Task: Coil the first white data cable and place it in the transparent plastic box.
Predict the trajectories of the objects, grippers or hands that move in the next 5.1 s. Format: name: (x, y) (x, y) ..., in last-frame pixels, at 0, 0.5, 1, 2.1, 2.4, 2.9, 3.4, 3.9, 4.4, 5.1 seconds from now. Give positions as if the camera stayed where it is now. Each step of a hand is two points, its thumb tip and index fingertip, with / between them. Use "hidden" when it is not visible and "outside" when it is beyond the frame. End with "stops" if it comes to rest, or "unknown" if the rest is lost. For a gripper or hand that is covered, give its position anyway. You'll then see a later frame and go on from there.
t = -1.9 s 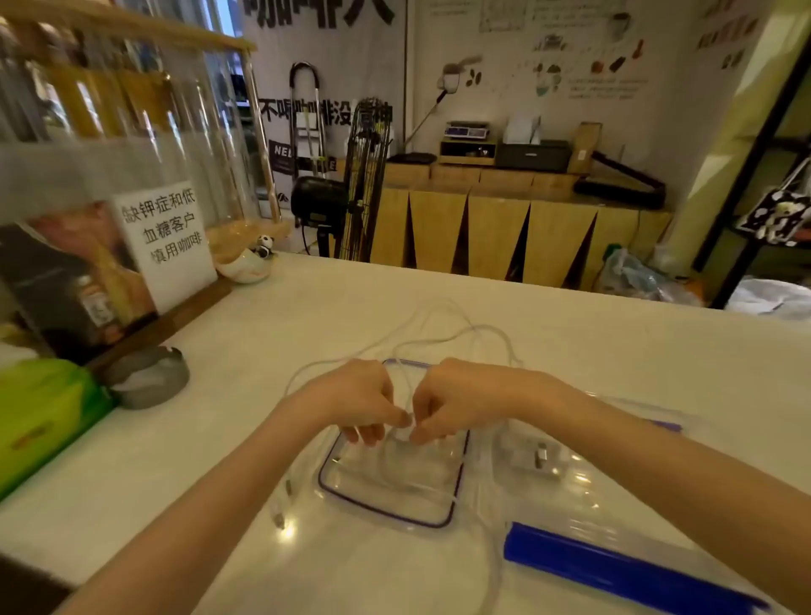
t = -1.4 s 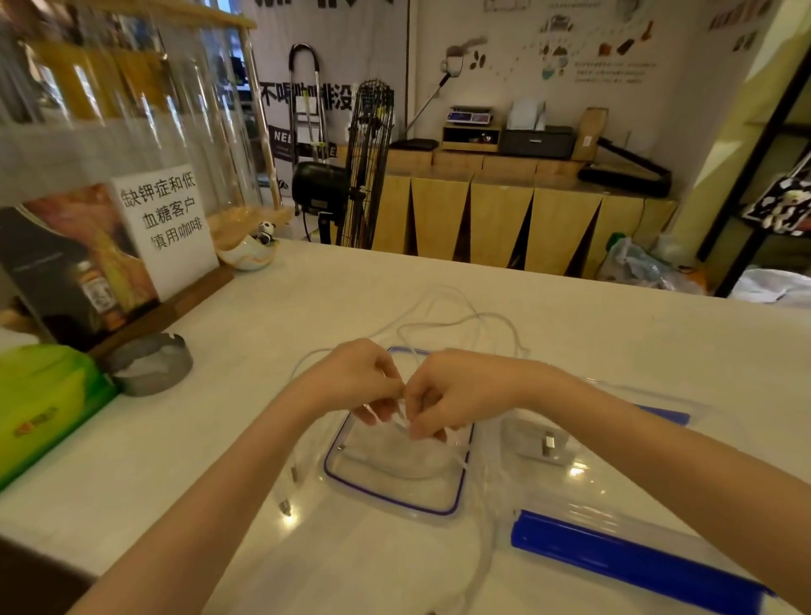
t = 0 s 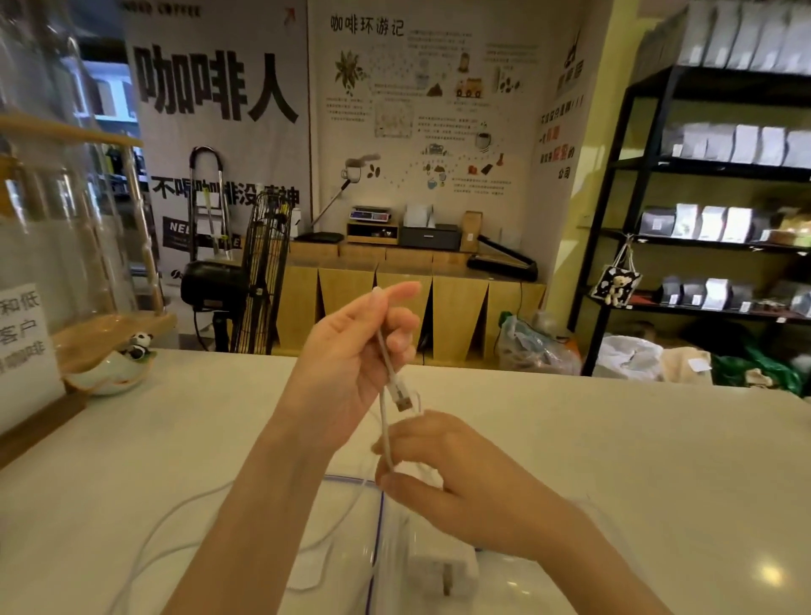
white data cable: (385, 425) (428, 397) (400, 382) (415, 373) (374, 409) (408, 408) (404, 351) (349, 409) (426, 411) (391, 365)
left hand: (384, 295)/(426, 287) (450, 378)/(472, 418) (390, 296)/(436, 298) (377, 290)/(426, 305) (369, 310)/(403, 328) (432, 382)/(412, 434) (377, 279)/(396, 322) (312, 277)/(357, 302) (433, 372)/(443, 427) (376, 299)/(428, 323)
right hand: (374, 469)/(373, 479) (463, 382)/(433, 365) (409, 427)/(379, 412) (413, 418)/(390, 406) (398, 439)/(377, 438) (422, 412)/(398, 392) (418, 401)/(394, 384) (350, 479)/(350, 463) (479, 396)/(456, 393) (397, 437)/(376, 450)

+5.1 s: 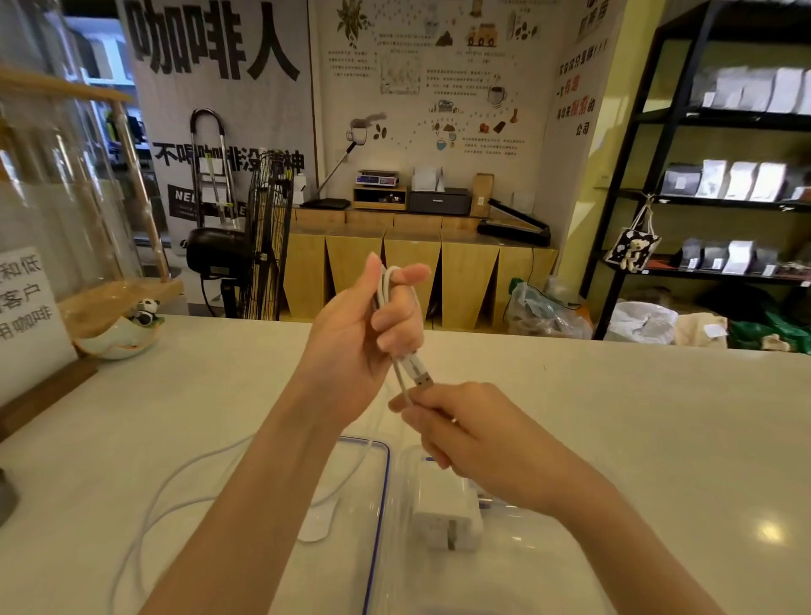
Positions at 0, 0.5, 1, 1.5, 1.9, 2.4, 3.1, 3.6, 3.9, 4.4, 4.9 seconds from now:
white data cable: (393, 323) (437, 378) (481, 374) (486, 344) (481, 375) (477, 355) (492, 402) (537, 493) (551, 521) (548, 540) (564, 539)
left hand: (376, 253)/(431, 277) (471, 312)/(485, 408) (476, 291)/(496, 370) (466, 319)/(487, 337) (473, 342)/(478, 377) (464, 325)/(470, 366) (481, 355)/(459, 402) (536, 450)/(523, 495) (555, 478)/(533, 488) (528, 493)/(510, 491) (544, 540)/(541, 531)
right hand: (401, 398)/(380, 411) (456, 356)/(458, 349) (470, 316)/(483, 320) (505, 299)/(500, 304) (484, 360)/(467, 365) (480, 337)/(493, 328) (502, 353)/(505, 416) (532, 459)/(551, 495) (549, 491)/(562, 500) (563, 501)/(565, 508) (577, 494)/(555, 476)

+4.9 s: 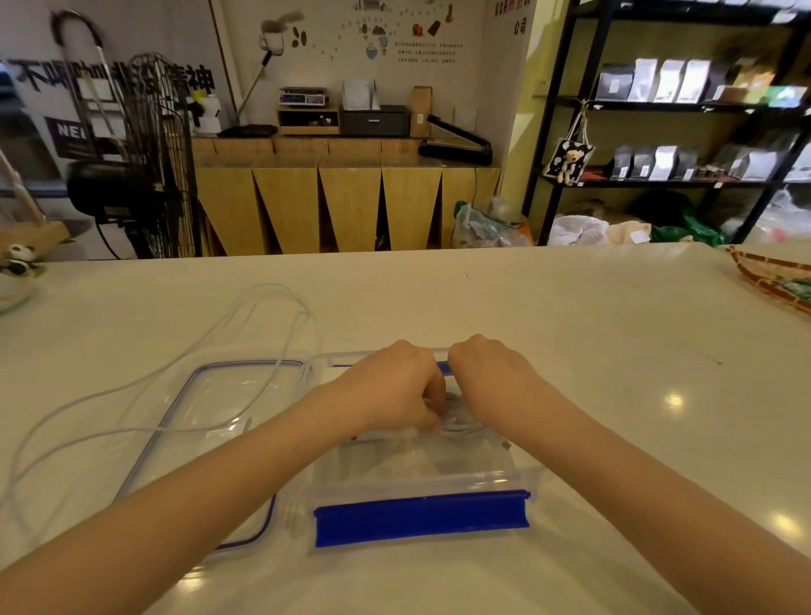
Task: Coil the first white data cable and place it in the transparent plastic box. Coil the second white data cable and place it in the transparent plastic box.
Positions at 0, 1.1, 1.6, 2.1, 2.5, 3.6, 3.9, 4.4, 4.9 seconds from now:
white data cable: (459, 416) (433, 417) stops
white data cable: (162, 370) (151, 429) (126, 424) (151, 282) (179, 240) (219, 235) (200, 227) (166, 300) (170, 252)
left hand: (441, 420)/(441, 413) (137, 419)/(157, 409) (99, 431)/(110, 410) (105, 353)/(140, 371) (64, 121)/(136, 134) (204, 198)/(251, 246) (121, 130)/(154, 138) (156, 185)/(201, 199) (174, 220)/(194, 289)
right hand: (475, 378)/(458, 366) (194, 400)/(191, 395) (208, 404)/(207, 398) (241, 267)/(244, 259) (216, 299)/(198, 280) (227, 203)/(238, 199) (224, 251)/(193, 263) (175, 329)/(161, 332) (184, 191)/(165, 183)

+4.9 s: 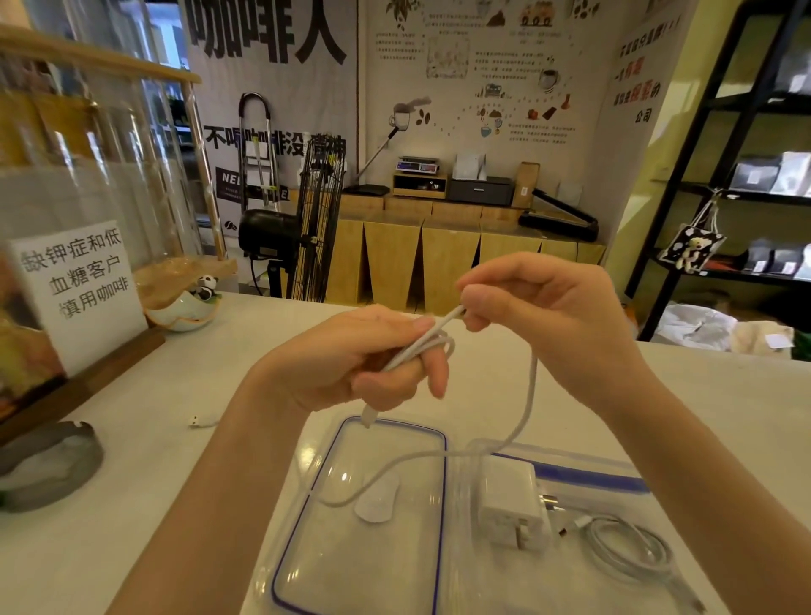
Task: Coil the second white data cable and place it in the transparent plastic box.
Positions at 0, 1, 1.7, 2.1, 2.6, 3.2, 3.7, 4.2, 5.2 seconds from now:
white data cable: (431, 340) (405, 371) (415, 337) (402, 300) (362, 322) (391, 337) (388, 288) (380, 327) (471, 378)
left hand: (443, 314)/(456, 381) (368, 254)/(409, 264) (420, 318)/(427, 371) (381, 232)/(404, 239) (335, 235)/(372, 239) (418, 293)/(414, 363) (375, 235)/(376, 252) (342, 249)/(388, 263) (480, 286)/(490, 372)
right hand: (463, 291)/(450, 283) (386, 415)/(364, 382) (447, 325)/(424, 306) (419, 301)/(391, 290) (385, 358)/(364, 362) (409, 324)/(403, 343) (438, 276)/(412, 285) (394, 380)/(383, 373) (464, 337)/(481, 367)

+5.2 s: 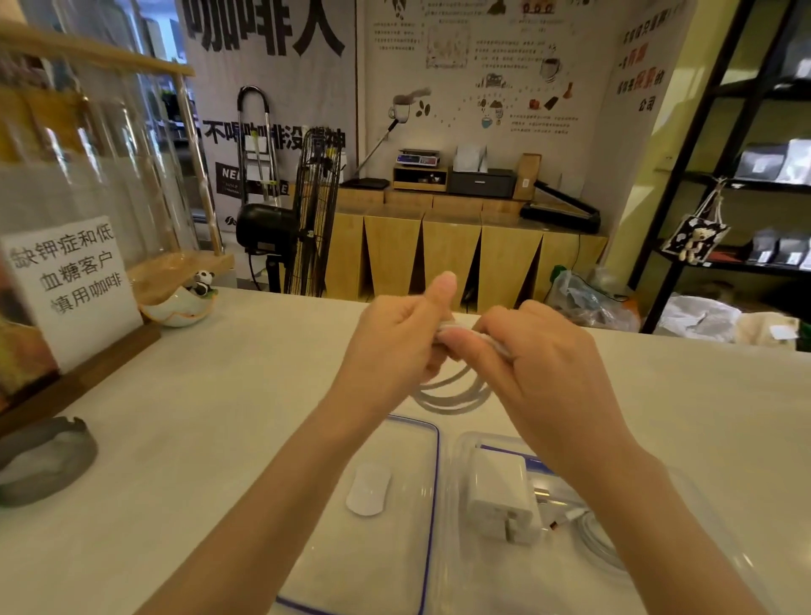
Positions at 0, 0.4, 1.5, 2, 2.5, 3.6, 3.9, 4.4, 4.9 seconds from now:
white data cable: (454, 372) (504, 327) (476, 343) (484, 337) (457, 328) (531, 483) (560, 538) (589, 501) (611, 478)
left hand: (463, 278)/(473, 365) (489, 310)/(500, 350) (468, 312)/(476, 350) (476, 305)/(481, 352) (456, 286)/(443, 336) (538, 438)/(528, 445) (564, 492)/(551, 495) (576, 473)/(577, 472) (564, 451)/(599, 453)
right hand: (445, 329)/(465, 361) (540, 271)/(511, 323) (489, 308)/(496, 308) (498, 309)/(466, 297) (517, 296)/(532, 355) (546, 460)/(539, 470) (567, 504)/(570, 526) (596, 459)/(590, 483) (612, 434)/(599, 458)

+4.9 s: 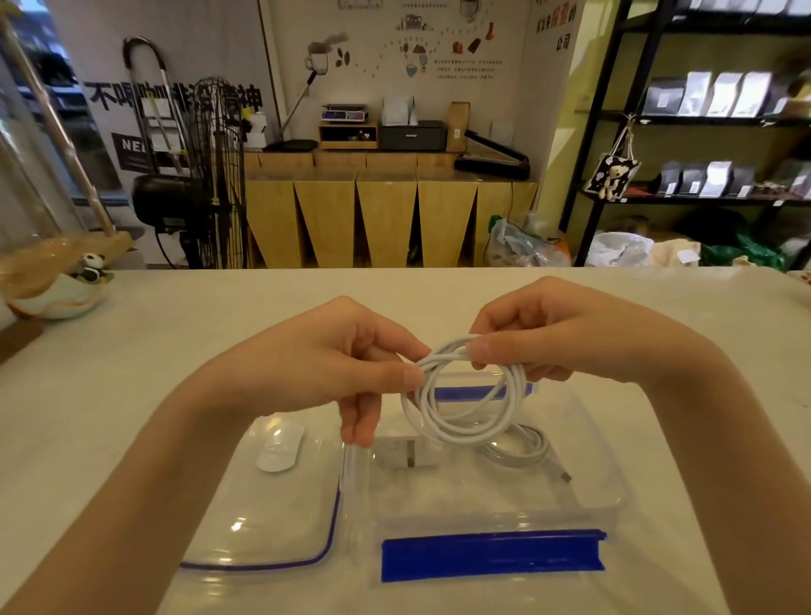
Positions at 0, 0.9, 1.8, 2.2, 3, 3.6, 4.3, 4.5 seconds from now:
white data cable: (466, 391) (402, 303) (412, 336) (406, 313) (394, 296) (417, 310) (426, 370) (442, 423)
left hand: (425, 374)/(458, 371) (377, 273)/(420, 278) (407, 276)/(417, 331) (377, 258)/(401, 302) (372, 280)/(407, 286) (425, 299)/(439, 301) (425, 341)/(437, 357) (439, 407)/(438, 394)
right hand: (460, 350)/(461, 376) (430, 281)/(419, 309) (438, 330)/(424, 332) (455, 325)/(426, 331) (429, 316)/(419, 299) (433, 297)/(437, 293) (442, 356)/(449, 366) (457, 404)/(460, 409)

